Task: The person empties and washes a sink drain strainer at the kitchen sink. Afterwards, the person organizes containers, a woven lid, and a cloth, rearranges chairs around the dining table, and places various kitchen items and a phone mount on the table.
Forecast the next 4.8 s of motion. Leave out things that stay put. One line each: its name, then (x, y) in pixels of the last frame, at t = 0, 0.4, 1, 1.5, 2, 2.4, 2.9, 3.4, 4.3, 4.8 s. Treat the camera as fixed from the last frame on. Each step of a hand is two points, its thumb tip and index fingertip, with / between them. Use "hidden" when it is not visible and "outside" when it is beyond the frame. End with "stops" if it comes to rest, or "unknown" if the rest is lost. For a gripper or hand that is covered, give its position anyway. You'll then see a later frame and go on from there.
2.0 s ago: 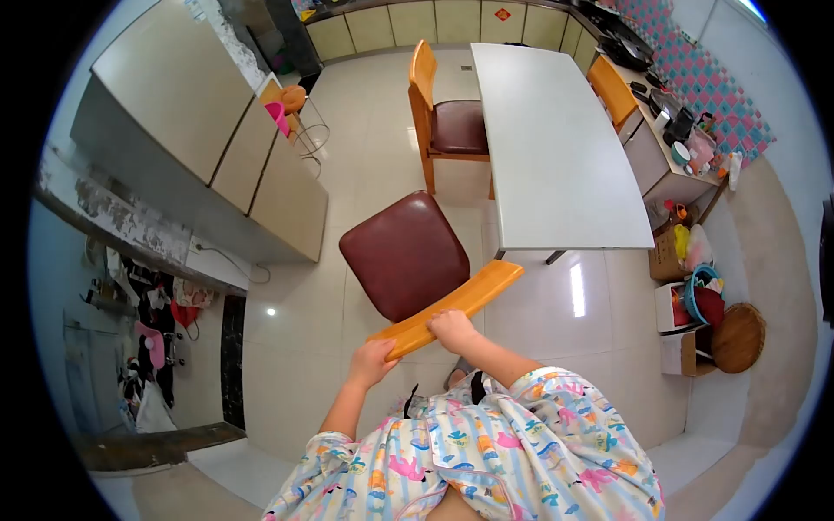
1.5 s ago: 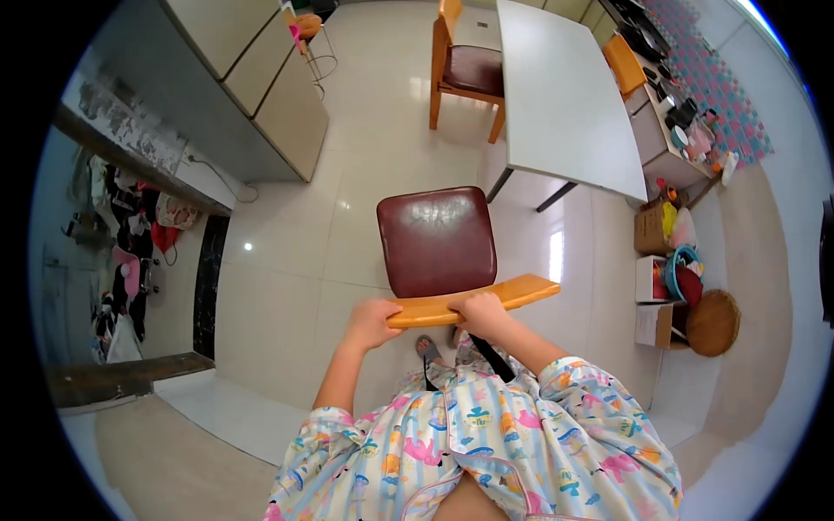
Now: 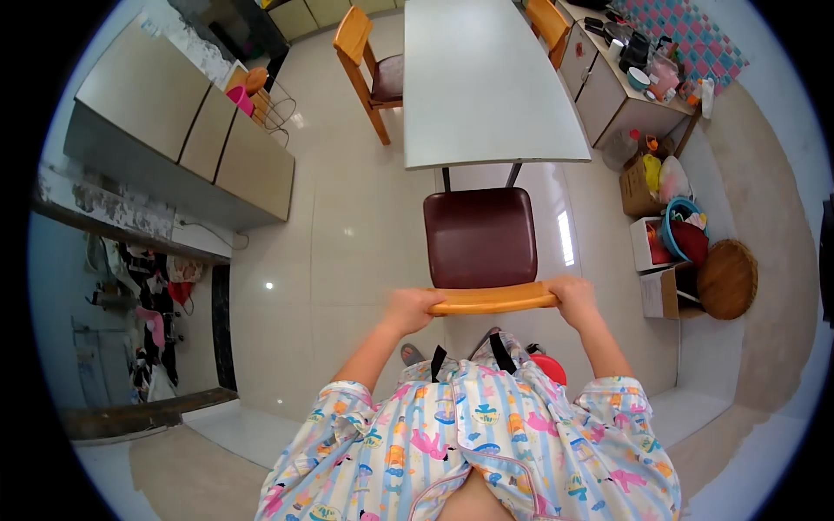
wooden chair with maroon seat: (487, 274) (505, 275) (503, 283) (501, 286) (494, 298) stops
white rectangular dining table: (480, 72) (480, 72) (480, 72) (480, 72) (480, 72) (480, 81) (479, 83) (480, 83) (480, 100) (480, 100)
left hand: (435, 310)/(444, 299) (464, 302)/(469, 286) (456, 303)/(475, 288) (454, 325)/(466, 303) (445, 188)/(443, 192) (441, 145)/(447, 153) (440, 154)/(445, 157) (439, 163)/(445, 167) (437, 190)/(444, 192) (437, 190)/(445, 191)
right hand: (557, 295)/(554, 292) (583, 288)/(577, 280) (581, 285)/(573, 281) (578, 299)/(567, 291) (554, 192)/(555, 191) (541, 144)/(537, 153) (540, 149)/(537, 155) (540, 157)/(538, 163) (542, 184)/(539, 188) (545, 184)/(538, 186)

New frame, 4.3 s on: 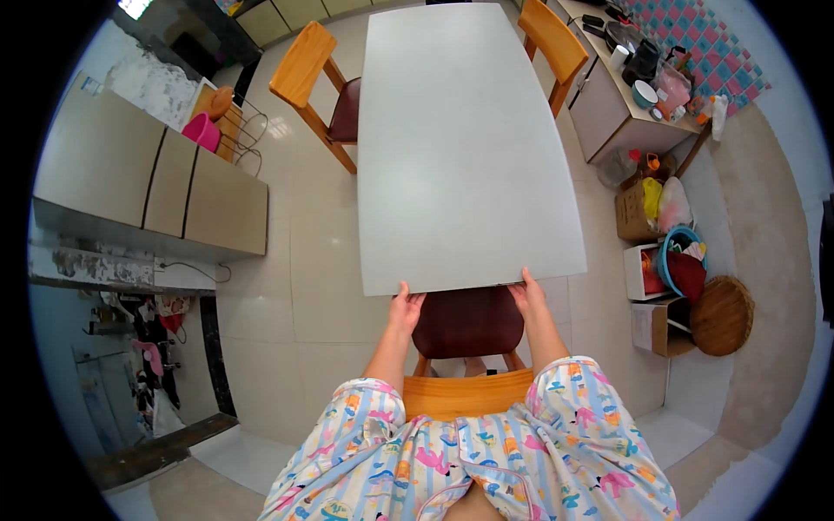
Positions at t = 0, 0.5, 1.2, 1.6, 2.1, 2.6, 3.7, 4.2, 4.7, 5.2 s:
wooden chair with maroon seat: (469, 378) (469, 378) (469, 378) (469, 378) (469, 378) (459, 383) (451, 389) stops
white rectangular dining table: (456, 137) (457, 136) (457, 137) (460, 139) (476, 129) stops
left hand: (401, 281)/(410, 279) (401, 281)/(411, 278) (402, 292)/(410, 288) (403, 298)/(411, 295) (398, 370)/(403, 366) (396, 405)/(401, 403) (234, 375)/(237, 373) (201, 320)/(204, 318) (186, 204)/(190, 203) (218, 113)/(222, 113)
right hand: (523, 267)/(520, 269) (526, 268)/(519, 267) (524, 280)/(520, 276) (525, 287)/(518, 284) (531, 392)/(533, 391) (533, 423)/(535, 429) (318, 358)/(321, 348) (277, 301)/(282, 296) (249, 153)/(254, 150) (248, 92)/(261, 81)

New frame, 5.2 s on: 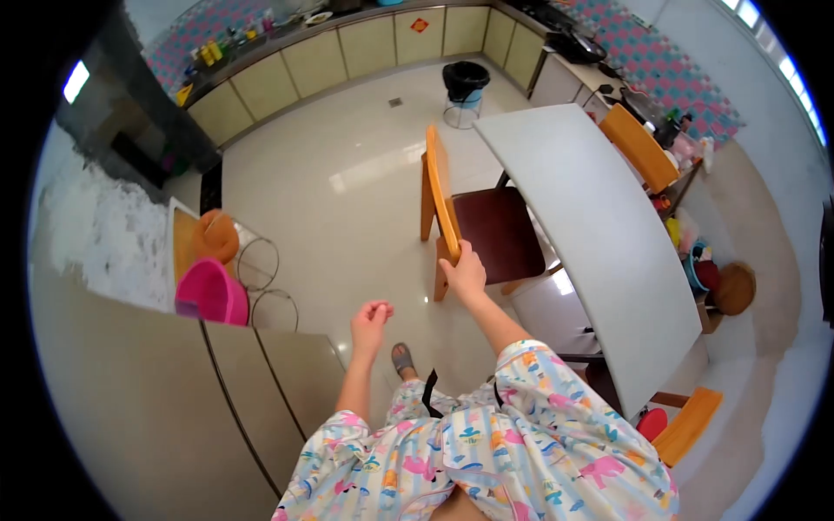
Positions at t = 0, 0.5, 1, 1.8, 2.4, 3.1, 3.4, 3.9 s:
wooden chair with maroon seat: (461, 219) (457, 244) (480, 319) (549, 346) (548, 340) (558, 350) stops
left hand: (382, 306)/(387, 304) (404, 230)/(395, 234) (438, 301)/(422, 285) (544, 316)/(533, 304) (488, 259)/(486, 262) (391, 100)/(393, 107) (408, 78)/(411, 84) (437, 43)/(438, 48)
right hand: (444, 265)/(463, 244) (476, 308)/(480, 291) (547, 392)/(544, 374) (583, 419)/(590, 406) (548, 366)/(558, 356) (500, 143)/(512, 139) (500, 114)/(515, 107) (504, 112)/(514, 115)

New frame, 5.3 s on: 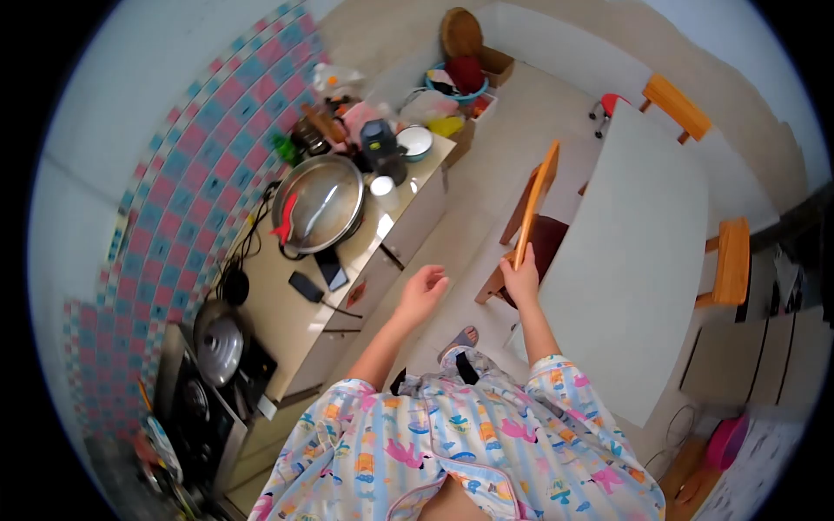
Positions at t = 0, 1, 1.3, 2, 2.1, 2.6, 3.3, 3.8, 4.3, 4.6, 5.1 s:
wooden chair with maroon seat: (533, 228) (538, 208) (535, 209) (544, 135) (550, 126) (549, 117) (550, 114) (549, 120) stops
left hand: (445, 279)/(441, 268) (548, 182)/(541, 176) (544, 185)/(543, 175) (540, 100)/(539, 96) (551, 85)/(550, 82) (541, 66)/(541, 78) (536, 64)/(535, 77) (526, 79)/(525, 86) (466, 92)/(467, 96) (399, 111)/(402, 116) (367, 143)/(359, 132)
right hand: (505, 259)/(530, 244) (520, 205)/(544, 197) (524, 201)/(546, 191) (533, 105)/(542, 97) (541, 95)/(551, 87) (543, 75)/(553, 76) (535, 75)/(548, 75) (535, 75)/(549, 72) (531, 73)/(544, 69) (445, 113)/(444, 103) (377, 139)/(381, 106)

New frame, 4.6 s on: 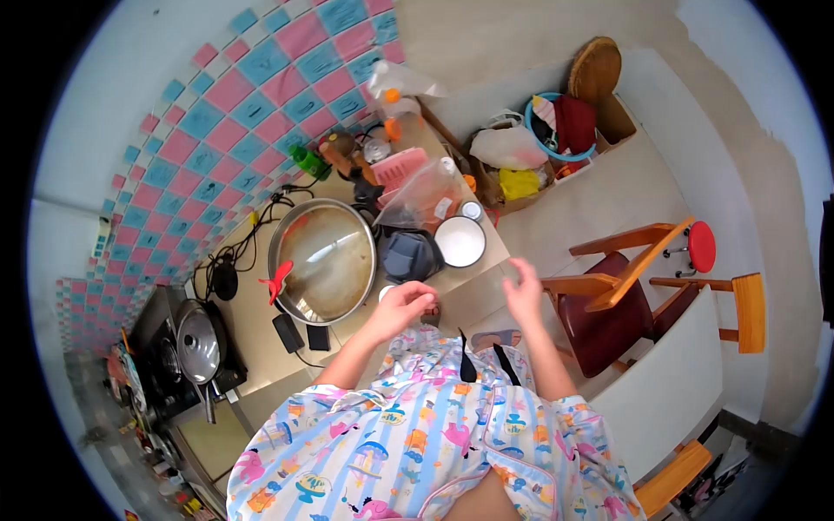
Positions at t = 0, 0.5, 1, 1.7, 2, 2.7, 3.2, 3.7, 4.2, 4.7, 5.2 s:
dark gray water bottle: (410, 255) (411, 256) (439, 269) (644, 442) (647, 452) stops
blue bowl with white interior: (460, 242) (460, 242) (460, 242) (460, 242) (460, 242) (460, 242) (461, 241) (459, 244) (540, 308) (670, 399) (667, 404)
clear plastic bag with orange contents: (427, 202) (427, 202) (427, 202) (427, 202) (427, 202) (427, 202) (427, 202) (429, 195) (439, 219) (664, 286) (693, 362)
left hand: (431, 297)/(436, 296) (384, 275)/(383, 240) (381, 291)/(405, 258) (632, 439)/(649, 423) (637, 429)/(649, 417) (501, 287)/(503, 270) (405, 218)/(393, 189) (410, 214)/(404, 198) (440, 197)/(439, 198) (714, 336)/(718, 333) (745, 377)/(745, 372)
right hand: (505, 280)/(513, 260) (396, 284)/(423, 229) (423, 315)/(486, 254) (654, 465)/(669, 483) (663, 466)/(667, 488) (559, 326)/(567, 313) (469, 260)/(478, 248) (468, 263)/(479, 249) (548, 333)/(553, 315) (654, 413)/(657, 409) (656, 410)/(652, 415)

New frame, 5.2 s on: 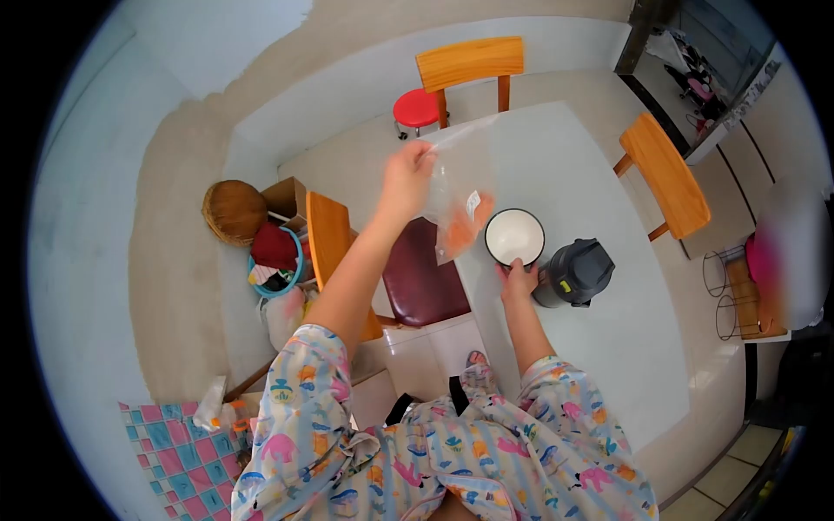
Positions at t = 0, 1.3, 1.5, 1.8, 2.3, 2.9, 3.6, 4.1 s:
clear plastic bag with orange contents: (461, 202) (499, 196) stops
pink utensil holder with wooden rolling pins: (262, 438) (262, 438) (262, 438) (262, 438) (262, 443) (250, 446) (285, 377) (429, 379)
left hand: (433, 156)/(431, 153) (309, 413)/(304, 407) (297, 455)/(289, 454) (295, 483)/(290, 485) (281, 482)/(275, 482) (294, 482)/(288, 480) (291, 441)/(281, 432) (386, 398)/(390, 377)
right hand: (514, 261)/(530, 256) (358, 340)/(355, 338) (314, 385)/(312, 384) (294, 425)/(286, 418) (272, 443)/(264, 438) (260, 447)/(256, 442) (302, 390)/(307, 383) (449, 401)/(456, 394)

